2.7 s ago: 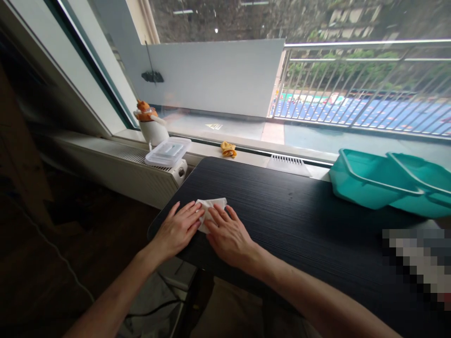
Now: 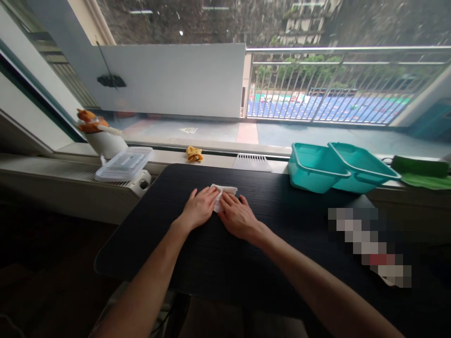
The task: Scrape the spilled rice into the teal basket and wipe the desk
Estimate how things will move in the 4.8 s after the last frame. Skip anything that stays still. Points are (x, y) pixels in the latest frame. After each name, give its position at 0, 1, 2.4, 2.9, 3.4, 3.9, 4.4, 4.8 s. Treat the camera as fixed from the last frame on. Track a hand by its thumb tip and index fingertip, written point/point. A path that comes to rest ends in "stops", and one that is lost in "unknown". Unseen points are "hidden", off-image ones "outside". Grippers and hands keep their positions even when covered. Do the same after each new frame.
white paper tissue: (223, 195) (208, 226) (246, 225) (250, 224) (247, 225) (250, 228) (241, 232) (246, 229)
left hand: (215, 201)/(220, 193) (204, 213)/(202, 208) (249, 210)/(247, 205) (235, 234)/(241, 216) (245, 214)/(246, 216) (238, 212)/(234, 213) (230, 231)/(234, 208) (236, 212)/(231, 213)
right hand: (218, 210)/(215, 198) (219, 220)/(219, 221) (250, 217)/(248, 216) (266, 232)/(257, 222) (250, 231)/(246, 222) (277, 222)/(268, 215) (262, 238)/(255, 223) (257, 209)/(256, 198)

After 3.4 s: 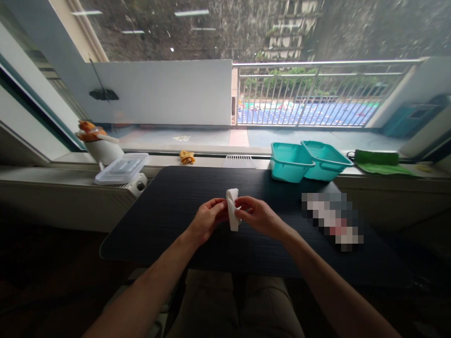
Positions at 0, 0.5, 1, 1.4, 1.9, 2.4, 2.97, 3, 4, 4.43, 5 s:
white paper tissue: (233, 208) (235, 211) (229, 218) (233, 215) (242, 209) (239, 210) (238, 218) (238, 218) (240, 215) (241, 215) (243, 223)
left hand: (230, 199)/(232, 202) (224, 198)/(222, 201) (219, 217)/(223, 199) (224, 201)/(221, 203) (222, 203)/(218, 201) (217, 207)/(210, 189) (215, 208)/(210, 198) (215, 211)/(210, 200) (217, 217)/(218, 203) (218, 201)/(217, 198) (211, 226)/(219, 227)
right hand: (234, 212)/(231, 206) (256, 204)/(250, 200) (247, 220)/(241, 209) (242, 197)/(242, 190) (255, 196)/(255, 198) (263, 208)/(264, 191) (263, 209)/(258, 208) (263, 210)/(257, 208) (264, 211)/(258, 203) (260, 204)/(261, 193) (281, 209)/(270, 205)

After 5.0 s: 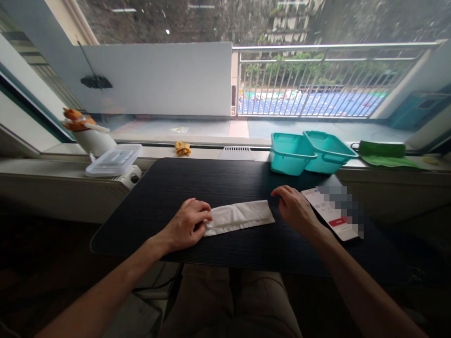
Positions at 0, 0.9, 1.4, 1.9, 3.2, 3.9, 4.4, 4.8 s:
white paper tissue: (238, 217) (235, 218) (226, 214) (225, 205) (230, 193) (229, 176) (231, 175) (236, 166)
left hand: (205, 220)/(214, 221) (237, 203)/(235, 198) (230, 194)/(231, 194) (224, 190)/(228, 192) (222, 198)/(231, 195) (227, 185)/(227, 179) (228, 182)/(228, 177) (236, 173)/(236, 167)
right hand: (279, 202)/(267, 198) (244, 199)/(246, 198) (233, 210)/(227, 207) (218, 228)/(216, 221) (234, 198)/(224, 196) (231, 183)/(225, 183) (239, 181)/(227, 181) (242, 171)/(232, 173)

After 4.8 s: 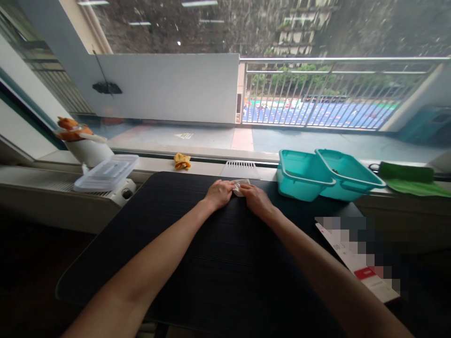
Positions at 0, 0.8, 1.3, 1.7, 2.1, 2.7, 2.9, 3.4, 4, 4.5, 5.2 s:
white paper tissue: (240, 187) (261, 197) (253, 230) (233, 246) (216, 298) (248, 314) (182, 308) (287, 302) (297, 259) (257, 260) (252, 240)
left hand: (239, 195)/(239, 187) (256, 202)/(257, 196) (239, 233)/(249, 232) (216, 253)/(230, 248) (192, 310)/(213, 297) (223, 325)/(244, 317) (153, 328)/(179, 312) (267, 302)/(279, 300) (173, 274)/(183, 254) (199, 280)/(206, 260) (244, 251)/(253, 245)
right hand: (246, 193)/(235, 194) (268, 202)/(256, 198) (266, 249)/(249, 236) (241, 261)/(224, 252) (226, 325)/(210, 299) outside/(239, 322) outside/(172, 321) (290, 331)/(281, 308) (297, 272)/(288, 266) (257, 272)/(244, 266) (321, 310)/(308, 287)

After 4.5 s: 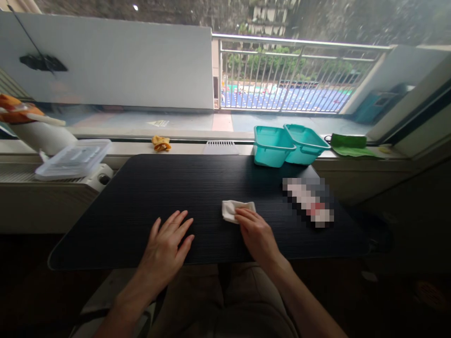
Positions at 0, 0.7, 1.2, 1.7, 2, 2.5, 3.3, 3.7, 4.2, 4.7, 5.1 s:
white paper tissue: (237, 211) (232, 199) (224, 197) (225, 201) (231, 203) (238, 194) (276, 218) (239, 240) (265, 212) (265, 175) (287, 171)
left hand: (190, 232)/(194, 220) (226, 208)/(234, 204) (239, 213)/(230, 200) (223, 194)/(220, 189) (228, 196)/(229, 194) (229, 201)/(235, 198) (189, 218)/(191, 211) (197, 216)/(200, 210) (208, 217)/(210, 212) (204, 214)/(206, 209) (203, 213)/(205, 208)
right hand: (237, 219)/(227, 218) (282, 233)/(274, 223) (280, 235)/(273, 225) (231, 192)/(233, 195) (239, 190)/(234, 193) (250, 196)/(239, 194) (281, 232)/(266, 222) (253, 257)/(235, 247) (272, 225)/(256, 216) (261, 183)/(260, 178) (286, 177)/(286, 174)

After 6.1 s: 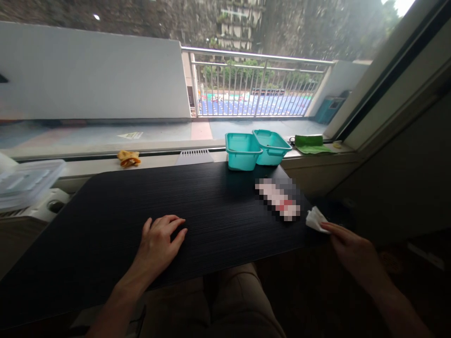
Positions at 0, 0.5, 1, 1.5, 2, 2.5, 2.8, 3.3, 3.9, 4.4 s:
white paper tissue: (318, 221) (253, 219) (255, 220) (255, 219) (254, 201) (256, 178) (256, 198) (275, 211) (264, 231) (214, 246)
left hand: (181, 229)/(184, 223) (263, 179)/(261, 173) (273, 177)/(272, 173) (280, 140)/(278, 135) (250, 152)/(251, 151) (184, 205)/(187, 199) (167, 225)/(170, 218) (170, 231)/(172, 223) (181, 228)/(183, 223) (174, 236)/(178, 230)
right hand: (329, 232)/(317, 224) (266, 227)/(250, 226) (266, 225)/(252, 224) (268, 226)/(252, 224) (262, 208)/(252, 204) (251, 185)/(253, 178) (264, 208)/(251, 201) (289, 223)/(272, 213) (281, 248)/(260, 233) (225, 266)/(206, 251)

